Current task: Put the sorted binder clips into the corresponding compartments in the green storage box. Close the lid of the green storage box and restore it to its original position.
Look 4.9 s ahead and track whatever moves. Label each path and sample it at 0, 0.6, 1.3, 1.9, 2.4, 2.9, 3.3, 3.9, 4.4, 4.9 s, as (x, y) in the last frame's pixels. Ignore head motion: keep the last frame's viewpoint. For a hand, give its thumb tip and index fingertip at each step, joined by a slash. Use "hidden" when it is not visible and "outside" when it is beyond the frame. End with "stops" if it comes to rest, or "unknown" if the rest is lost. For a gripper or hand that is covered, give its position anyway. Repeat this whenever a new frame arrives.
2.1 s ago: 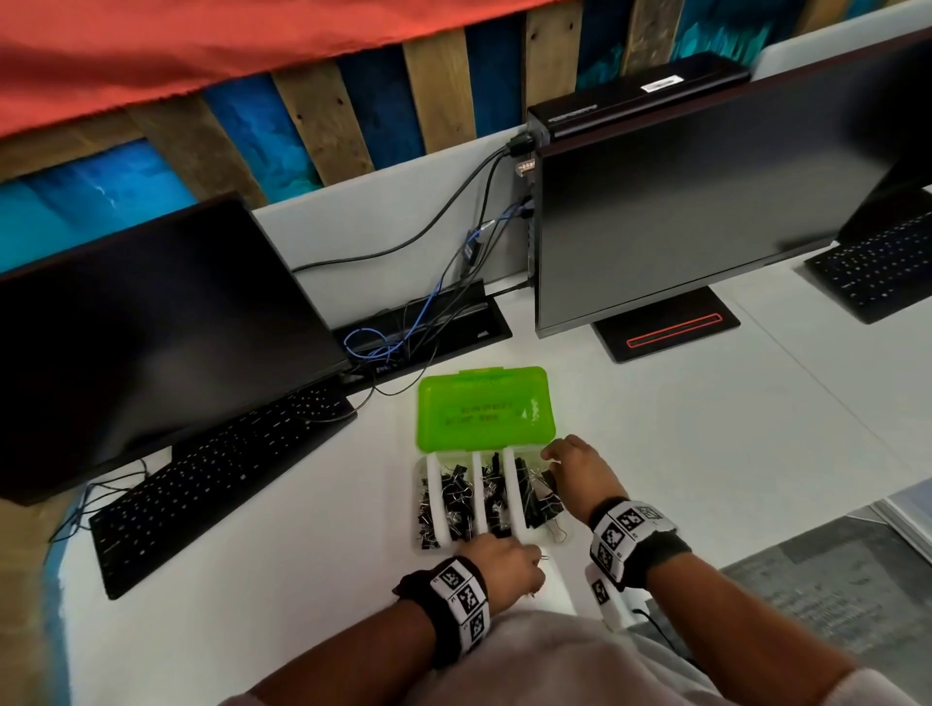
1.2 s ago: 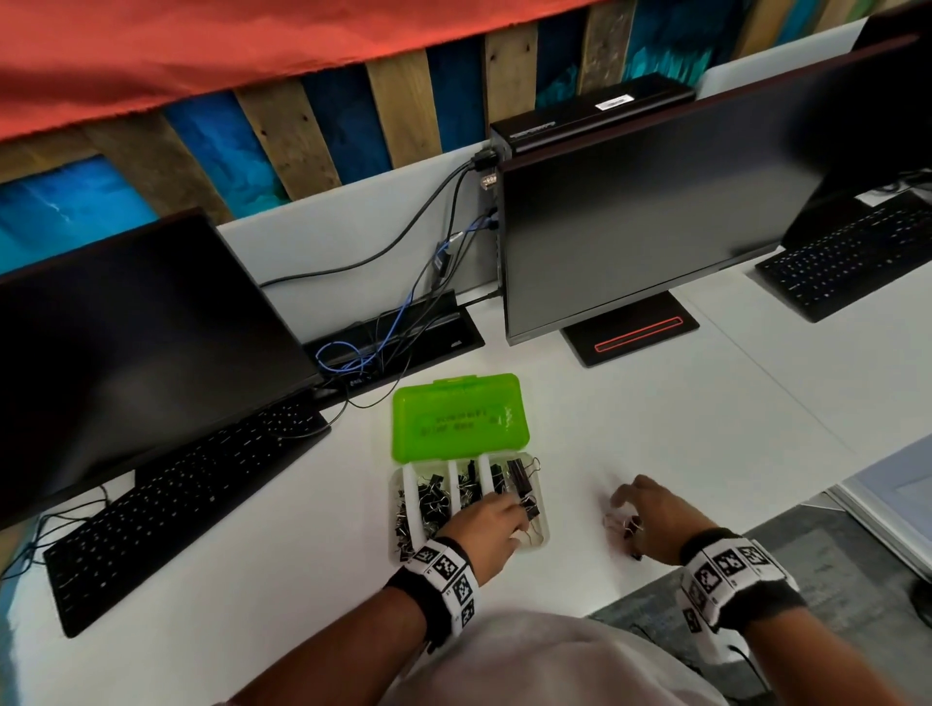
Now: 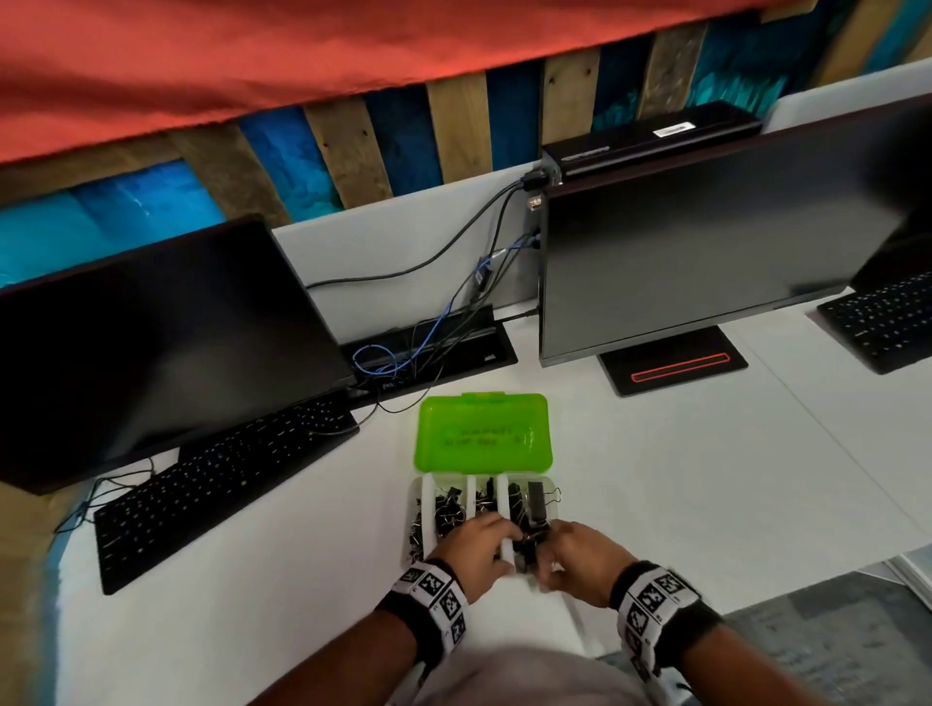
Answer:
storage box with green hinged lid: (484, 495) (485, 496) (480, 495) (487, 529) (495, 529) (492, 529) (492, 530) (491, 532) (497, 526) (495, 517)
left hand: (513, 560)/(520, 529) (420, 458)/(407, 441) (433, 479)/(415, 439) (457, 609)/(459, 543) (461, 588)/(474, 530) (482, 598)/(481, 527) (490, 596)/(479, 529) (484, 598)/(494, 526) (479, 585)/(491, 519) (474, 563)/(480, 498)
right hand: (544, 577)/(542, 578) (545, 437)/(551, 431) (554, 398)/(540, 416) (535, 543)/(532, 522) (555, 593)/(543, 532) (551, 583)/(542, 535) (542, 588)/(546, 541) (554, 589)/(549, 549) (544, 585)/(561, 493) (554, 568)/(565, 476)

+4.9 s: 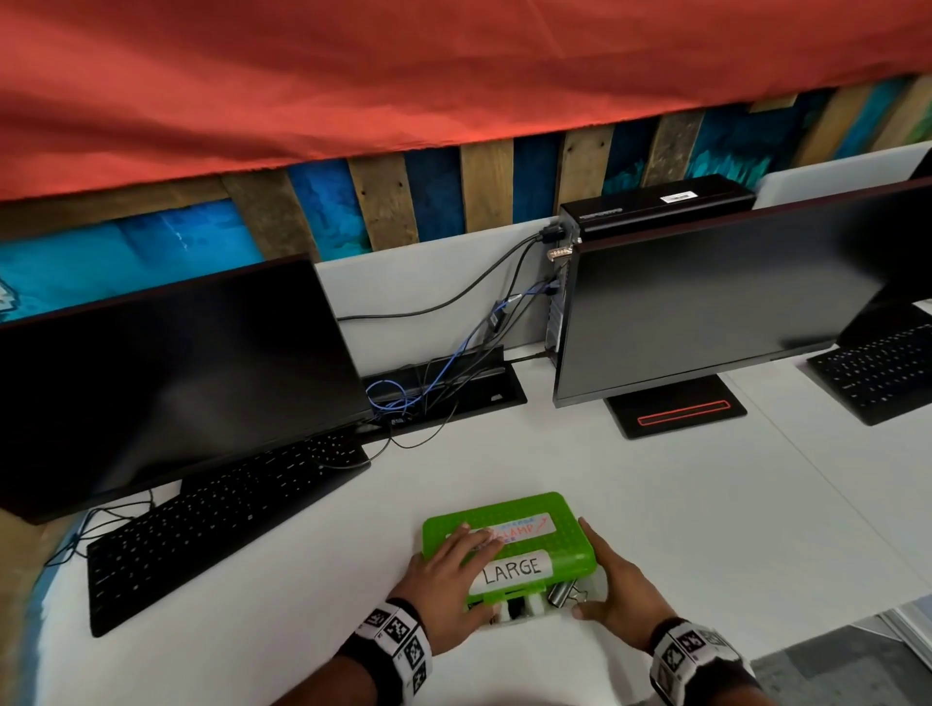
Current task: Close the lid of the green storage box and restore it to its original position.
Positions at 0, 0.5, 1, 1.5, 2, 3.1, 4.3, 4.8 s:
left hand: (496, 604)/(500, 537) (494, 605)/(503, 540) (499, 613)/(507, 545) (493, 638)/(510, 561) (484, 636)/(508, 565) (509, 651)/(490, 595) (498, 618)/(500, 547) (499, 620)/(505, 548)
right hand: (572, 612)/(581, 516) (594, 558)/(580, 505) (601, 567)/(576, 522) (586, 614)/(576, 530) (595, 629)/(564, 563) (539, 630)/(523, 583) (579, 585)/(584, 575) (553, 575)/(554, 522)

